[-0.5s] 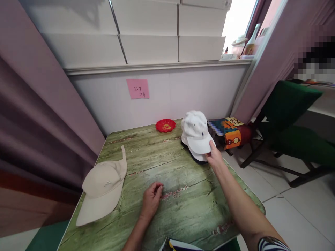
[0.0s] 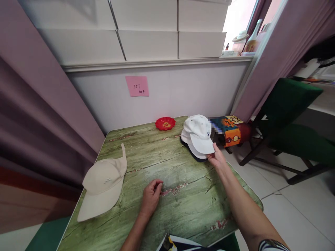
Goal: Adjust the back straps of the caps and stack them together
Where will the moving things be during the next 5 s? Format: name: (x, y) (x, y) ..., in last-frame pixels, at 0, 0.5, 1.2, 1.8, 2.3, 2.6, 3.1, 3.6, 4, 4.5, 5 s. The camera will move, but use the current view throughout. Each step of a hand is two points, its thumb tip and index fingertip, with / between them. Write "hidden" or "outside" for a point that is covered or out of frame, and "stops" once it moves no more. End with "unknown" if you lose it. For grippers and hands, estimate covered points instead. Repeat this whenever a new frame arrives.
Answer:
white cap with navy polo logo: (199, 132) (199, 138) (201, 141) stops
beige baseball cap: (103, 185) (103, 185) (103, 185) (108, 184) (117, 181) (142, 146) (151, 171) (157, 171) (155, 174) stops
left hand: (163, 184)/(164, 185) (162, 184)/(164, 185) (163, 187)/(165, 188) (104, 167)/(79, 175) (117, 169)/(106, 168) (139, 160)/(122, 152) (151, 189)/(144, 180) (143, 192)/(146, 179) (154, 194)/(155, 191) (154, 179)/(151, 176) (156, 176)/(151, 174)
right hand: (213, 144)/(210, 144) (212, 150)/(217, 154) (167, 163)/(168, 163) (167, 165)/(167, 166) (167, 165)/(166, 166) (164, 172)/(166, 156) (162, 183)/(162, 169) (161, 188)/(158, 181) (167, 172)/(164, 172) (169, 174)/(165, 170) (167, 175)/(163, 170)

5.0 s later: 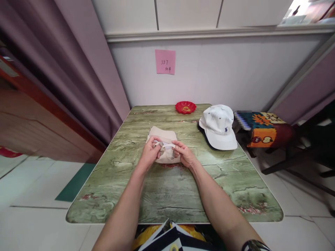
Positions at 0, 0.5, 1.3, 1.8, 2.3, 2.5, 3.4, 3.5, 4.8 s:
left hand: (164, 144)/(160, 142) (167, 150)/(163, 144) (167, 148)/(169, 142) (166, 146)/(165, 142) (169, 149)/(167, 143) (168, 149)/(167, 144) (167, 144)/(164, 143) (167, 145)/(164, 145) (168, 146)/(165, 146)
right hand: (175, 147)/(172, 143) (175, 145)/(169, 146) (181, 145)/(180, 144) (173, 146)/(173, 147) stops

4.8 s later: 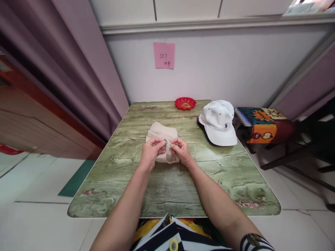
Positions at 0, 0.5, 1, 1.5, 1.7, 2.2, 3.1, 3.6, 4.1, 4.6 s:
beige baseball cap: (164, 142) (163, 142) (163, 142) (163, 142) (163, 142) (164, 141) (161, 141) (160, 144) (152, 148) (151, 150)
left hand: (167, 142)/(164, 143) (166, 141)/(162, 142) (163, 141)/(161, 141) (165, 142)/(162, 144) (163, 139)/(159, 142) (169, 142)/(164, 143) (163, 140)/(161, 139) (157, 144)/(155, 144) (145, 145)/(146, 145) (146, 149)/(147, 150)
right hand: (171, 145)/(172, 145) (172, 144)/(171, 146) (169, 146)/(170, 149) (170, 146)/(171, 149) (170, 146)/(170, 147) (168, 146)/(169, 146) (170, 147)/(170, 149) (167, 139)/(170, 143) (155, 145)/(157, 149) (152, 147)/(158, 153)

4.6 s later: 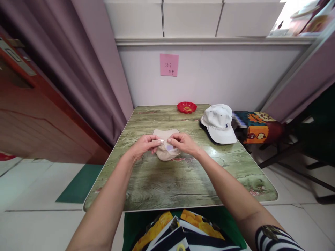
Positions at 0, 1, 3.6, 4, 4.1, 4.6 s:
beige baseball cap: (166, 144) (164, 143) (181, 129) (190, 109) (205, 91) (219, 116)
right hand: (168, 141)/(171, 147) (170, 145)/(169, 143) (199, 145)/(193, 142) (209, 118)/(205, 115) (222, 106)/(221, 101) (230, 126)/(231, 125)

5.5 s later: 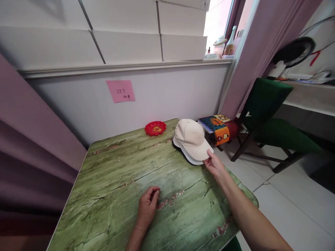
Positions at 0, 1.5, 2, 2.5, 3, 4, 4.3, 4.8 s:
beige baseball cap: (193, 139) (190, 142) (193, 143) (193, 143) (193, 143) (169, 165) (154, 161) (143, 174)
left hand: (160, 192)/(161, 192) (159, 194)/(161, 194) (152, 190)/(147, 178) (128, 173)/(106, 148) (143, 181)/(134, 164) (140, 162)/(149, 163) (138, 163)/(137, 164) (139, 183)/(138, 180)
right hand: (207, 150)/(207, 149) (190, 157)/(205, 146) (167, 183)/(166, 165) (153, 161)/(142, 138) (164, 146)/(165, 131) (167, 144)/(169, 143) (155, 190)/(160, 171) (145, 177)/(144, 177)

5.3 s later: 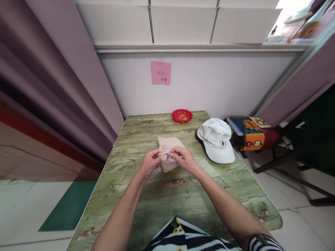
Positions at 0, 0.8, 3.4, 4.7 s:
white cap with navy polo logo: (217, 139) (217, 139) (223, 128) (181, 163)
beige baseball cap: (169, 153) (169, 157) hidden (125, 170)
left hand: (168, 156)/(166, 156) (153, 153)/(154, 152) unknown
right hand: (170, 155)/(169, 157) (179, 168)/(178, 170) (232, 117)/(232, 118) (182, 152)/(180, 151)

